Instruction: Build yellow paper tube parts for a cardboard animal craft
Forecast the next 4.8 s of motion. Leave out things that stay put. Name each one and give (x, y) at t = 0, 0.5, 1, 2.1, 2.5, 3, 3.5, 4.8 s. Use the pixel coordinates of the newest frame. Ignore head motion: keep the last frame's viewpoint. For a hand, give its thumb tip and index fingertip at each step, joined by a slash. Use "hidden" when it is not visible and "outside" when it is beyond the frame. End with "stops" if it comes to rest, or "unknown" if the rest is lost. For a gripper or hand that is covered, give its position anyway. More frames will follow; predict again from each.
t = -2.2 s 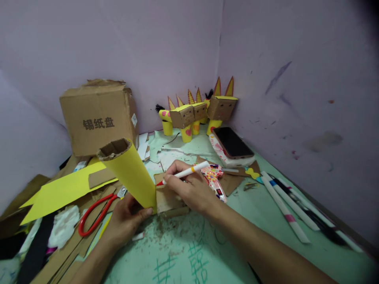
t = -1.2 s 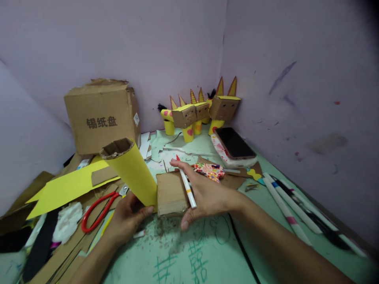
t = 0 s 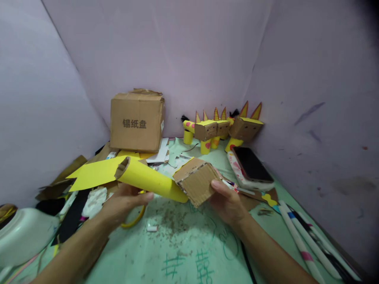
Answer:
yellow paper-covered cardboard tube: (151, 180) (152, 182) (156, 182) (176, 170) (165, 180) (153, 178) stops
small cardboard box piece: (196, 181) (186, 205) (187, 206) (187, 212) (187, 207) (189, 205) (190, 205) (189, 201)
white marker with red tip and orange band: (208, 187) (201, 204) (204, 208) (203, 211) (204, 207) (206, 204) stops
left hand: (154, 194)/(155, 181) (158, 196)/(159, 181) (172, 212)/(172, 202) (168, 227)/(173, 202) (170, 222)/(172, 205) (175, 220)/(171, 206) (179, 230)/(182, 205) (175, 217)/(172, 207)
right hand: (213, 181)/(203, 163) (192, 233)/(191, 183) (189, 237)/(196, 183) (187, 227)/(190, 185) (189, 230)/(193, 184) (191, 233)/(194, 182) (191, 232)/(194, 182) (188, 216)/(192, 188)

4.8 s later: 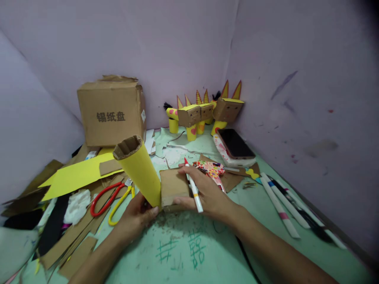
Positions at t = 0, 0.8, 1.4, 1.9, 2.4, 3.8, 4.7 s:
white marker with red tip and orange band: (194, 187) (195, 174) (188, 172) (189, 173) (189, 175) (187, 175) (195, 171)
left hand: (163, 206)/(161, 197) (163, 205)/(162, 189) (163, 205)/(161, 190) (165, 204)/(163, 193) stops
right hand: (175, 203)/(178, 175) (174, 171)/(166, 173) (175, 162)/(174, 179) (178, 161)/(174, 179) (177, 162)/(175, 181) (174, 165)/(174, 182) (188, 156)/(176, 169)

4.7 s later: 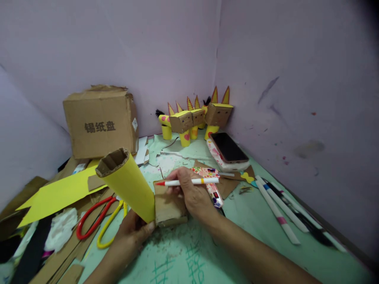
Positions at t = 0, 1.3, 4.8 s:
yellow paper-covered cardboard tube: (129, 185) (109, 186) (90, 188)
small cardboard box piece: (169, 204) (197, 169) hidden
white marker with red tip and orange band: (188, 181) (225, 172) hidden
left hand: (160, 221)/(157, 208) (122, 207)/(131, 196) (90, 209)/(109, 194)
right hand: (180, 167)/(168, 181) (196, 178)/(217, 147) unknown

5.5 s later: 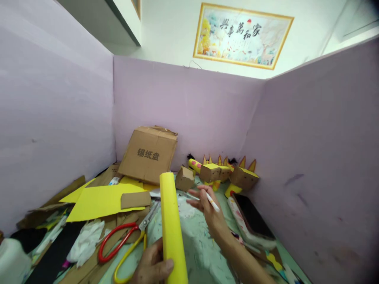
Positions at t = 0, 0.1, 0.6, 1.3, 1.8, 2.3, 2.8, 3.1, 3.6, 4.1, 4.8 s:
yellow paper-covered cardboard tube: (172, 233) (176, 237) (181, 252) (182, 248) (161, 225) (174, 225) (175, 233) stops
white marker with red tip and orange band: (210, 200) (223, 230) (216, 281) (221, 275) (268, 271) outside outside outside (244, 272) (236, 273) outside
small white marker cap: hidden hidden hidden outside outside outside (200, 278) (198, 283) (184, 274) (189, 272) (185, 274)
right hand: (201, 192)/(197, 191) (209, 213)/(203, 211) outside/(204, 264) outside/(210, 262) (250, 259)/(252, 257) outside (196, 281)/(210, 269) outside/(208, 277) (237, 255)/(215, 265) (221, 261)/(218, 280) (216, 283)/outside

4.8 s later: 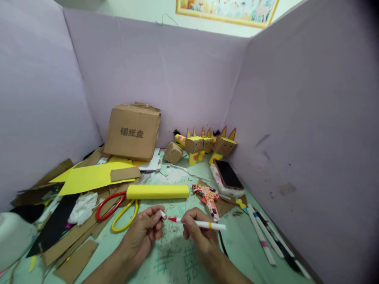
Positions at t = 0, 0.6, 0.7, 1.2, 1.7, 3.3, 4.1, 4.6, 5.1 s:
yellow paper-covered cardboard tube: (158, 192) (158, 192) (158, 192) (158, 192) (158, 192) (167, 190) (174, 194) stops
white marker with red tip and orange band: (198, 224) (195, 226) (196, 223) (195, 226) (251, 250) hidden hidden hidden hidden
small white marker cap: (163, 215) (167, 218) (168, 220) (169, 226) (211, 215) hidden hidden hidden hidden
left hand: (167, 212)/(164, 208) (170, 215)/(166, 217) (171, 217)/(166, 221) (171, 223)/(165, 233) (154, 199)/(156, 198) unknown
right hand: (186, 216)/(182, 229) (187, 217)/(177, 228) (189, 211)/(180, 224) (186, 217)/(185, 226) (224, 237)/(219, 237) (195, 197)/(205, 195) (200, 194)/(207, 190) (208, 189)/(212, 189) (212, 191)/(217, 193)

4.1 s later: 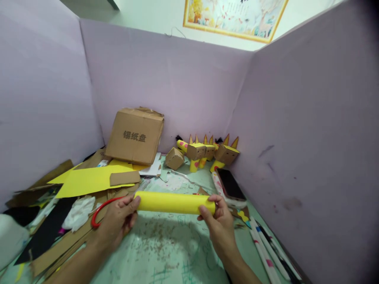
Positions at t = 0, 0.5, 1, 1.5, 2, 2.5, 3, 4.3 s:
yellow paper-covered cardboard tube: (174, 203) (174, 202) (176, 203) (179, 204) (177, 206) (182, 207) (175, 205) (167, 204)
left hand: (142, 196)/(142, 203) (148, 202)/(145, 206) (142, 199)/(142, 208) (144, 204)/(136, 218) (147, 207)/(146, 213) (149, 206)/(145, 218) (146, 206)/(144, 211) (141, 200)/(142, 197)
right hand: (201, 204)/(208, 200) (210, 199)/(214, 199) (214, 202)/(219, 204) (213, 200)/(219, 205) (206, 205)/(213, 209) (214, 202)/(218, 208) (208, 204)/(214, 205) (201, 205)/(206, 199)

